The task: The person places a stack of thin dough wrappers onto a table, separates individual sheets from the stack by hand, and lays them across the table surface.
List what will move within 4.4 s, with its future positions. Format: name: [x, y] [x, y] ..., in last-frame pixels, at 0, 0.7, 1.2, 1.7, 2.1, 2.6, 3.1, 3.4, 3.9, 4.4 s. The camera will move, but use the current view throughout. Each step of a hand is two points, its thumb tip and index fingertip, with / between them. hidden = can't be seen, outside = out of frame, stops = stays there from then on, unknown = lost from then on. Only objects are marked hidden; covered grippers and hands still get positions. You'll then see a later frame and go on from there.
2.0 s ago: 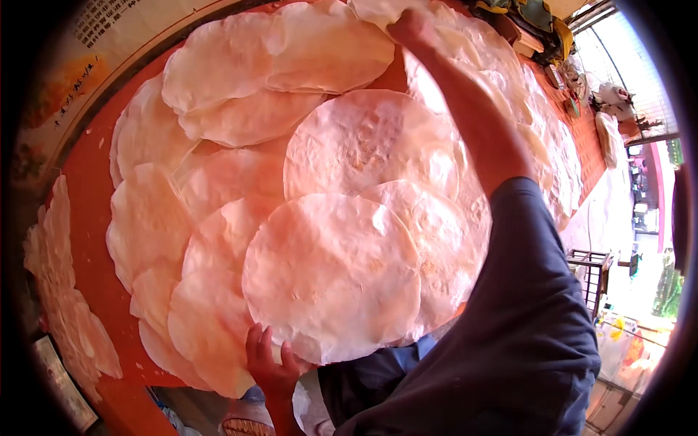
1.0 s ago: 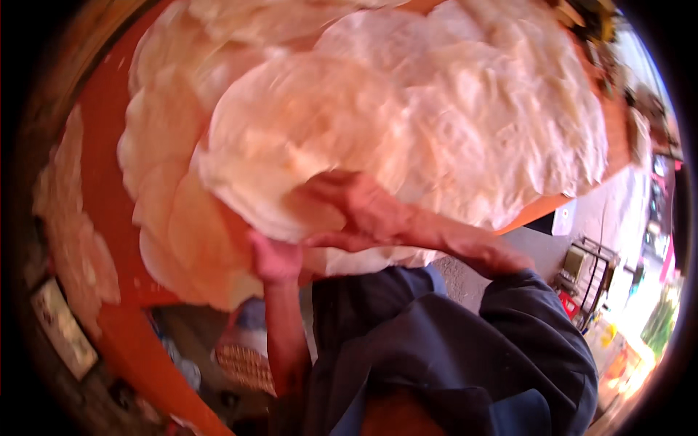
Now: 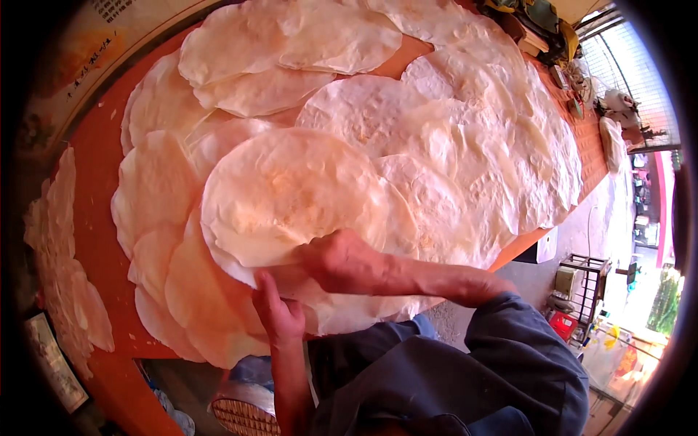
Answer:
thin round dough wrapper: [294, 198] [422, 6] [432, 55] hidden hidden hidden hidden hidden hidden hidden
thin round dough wrapper: [288, 213] [302, 225] [309, 199] [316, 50] hidden hidden hidden hidden hidden hidden
left hand: [287, 283]/[263, 261] [254, 299]/[253, 280] [259, 283]/[274, 254] [266, 345]/[271, 324] [314, 355]/[311, 342] [273, 413]/[270, 407] [217, 415]/[219, 406] [191, 406]/[193, 399] [140, 377]/[146, 368] [107, 351]/[107, 341]
right hand: [310, 267]/[315, 261] [450, 12]/[451, 9] [320, 183]/[321, 182] [347, 105]/[342, 100] [359, 130]/[347, 123] [237, 333]/[212, 324] [140, 324]/[142, 321] [96, 293]/[100, 292] [80, 319]/[85, 317] [100, 315]/[98, 303]

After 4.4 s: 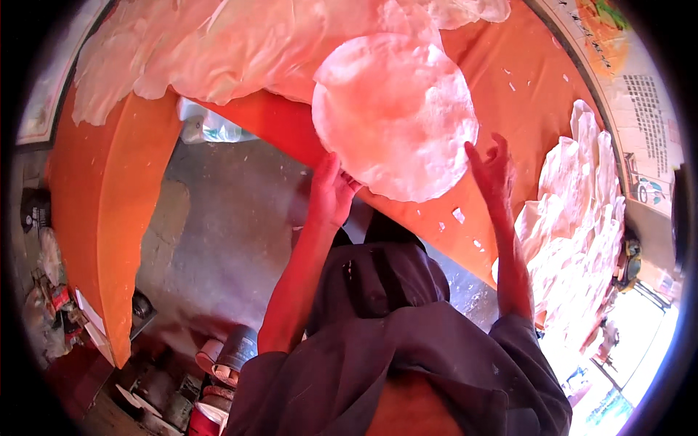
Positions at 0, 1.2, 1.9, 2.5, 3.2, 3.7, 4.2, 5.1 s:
thin round dough wrapper: [394, 116] [525, 66] [451, 36] [451, 36] [451, 36] [451, 36] [451, 36] hidden
thin round dough wrapper: [394, 119] [389, 126] [374, 132] [393, 113] [386, 103] stops
left hand: [329, 156]/[345, 144] [316, 166]/[315, 160] [328, 157]/[319, 133] [304, 188]/[298, 168] [232, 266]/[233, 258] [205, 278]/[206, 273] [188, 215]/[193, 211] [183, 196]/[191, 189]
right hand: [457, 147]/[472, 139] [595, 27]/[589, 29] [439, 153]/[451, 137] [482, 110]/[474, 92] [309, 110]/[315, 96] [325, 6]/[341, 5] [313, 26]/[328, 18] [104, 12]/[111, 9]

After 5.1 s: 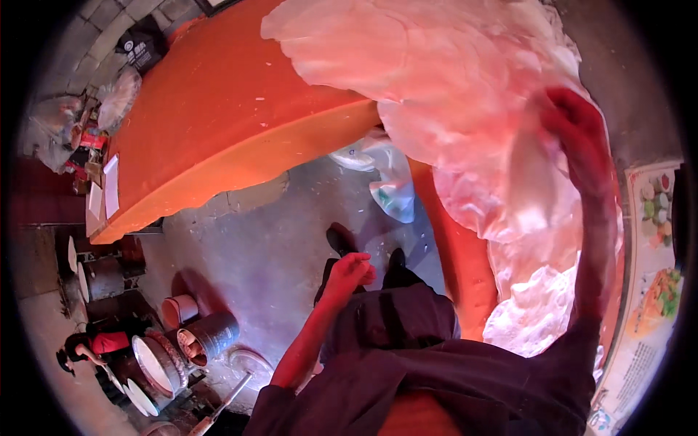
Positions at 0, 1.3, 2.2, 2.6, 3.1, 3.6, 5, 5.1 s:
thin round dough wrapper: [532, 169] [249, 75] [262, 93] [262, 93] [268, 95] [267, 95] [249, 70] [245, 70]
thin round dough wrapper: [532, 172] [254, 82] [268, 98] [268, 98] [272, 103] [254, 134] [222, 113] [220, 114]
left hand: [365, 263]/[368, 257] [226, 114]/[223, 112] [250, 122]/[254, 118] [253, 123]/[255, 118] [253, 135]/[256, 132] [239, 149]/[242, 149] [186, 146]/[190, 143] [185, 148]/[189, 146]
right hand: [546, 107]/[537, 98] [301, 26]/[295, 19] [263, 114]/[266, 117] [265, 114]/[269, 118] [259, 112]/[262, 114] [277, 66]/[279, 69] [266, 41]/[273, 38] [262, 39]/[266, 38]

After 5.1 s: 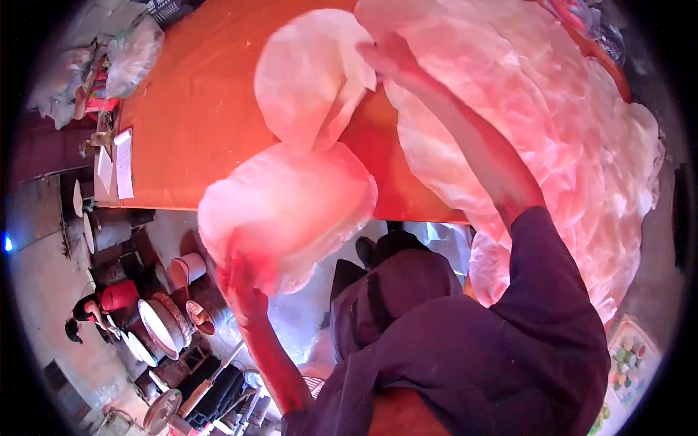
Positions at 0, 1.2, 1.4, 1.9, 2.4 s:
thin round dough wrapper: [314, 78] [412, 55] stops
thin round dough wrapper: [287, 215] [350, 113] stops
left hand: [234, 251]/[236, 234] [281, 205]/[282, 197] [281, 265]/[282, 259] [280, 324]/[284, 322] [273, 328]/[274, 325]
right hand: [356, 53]/[360, 46] [480, 98]/[492, 73] [417, 145]/[419, 114] [423, 167]/[427, 126] [215, 201]/[214, 187]

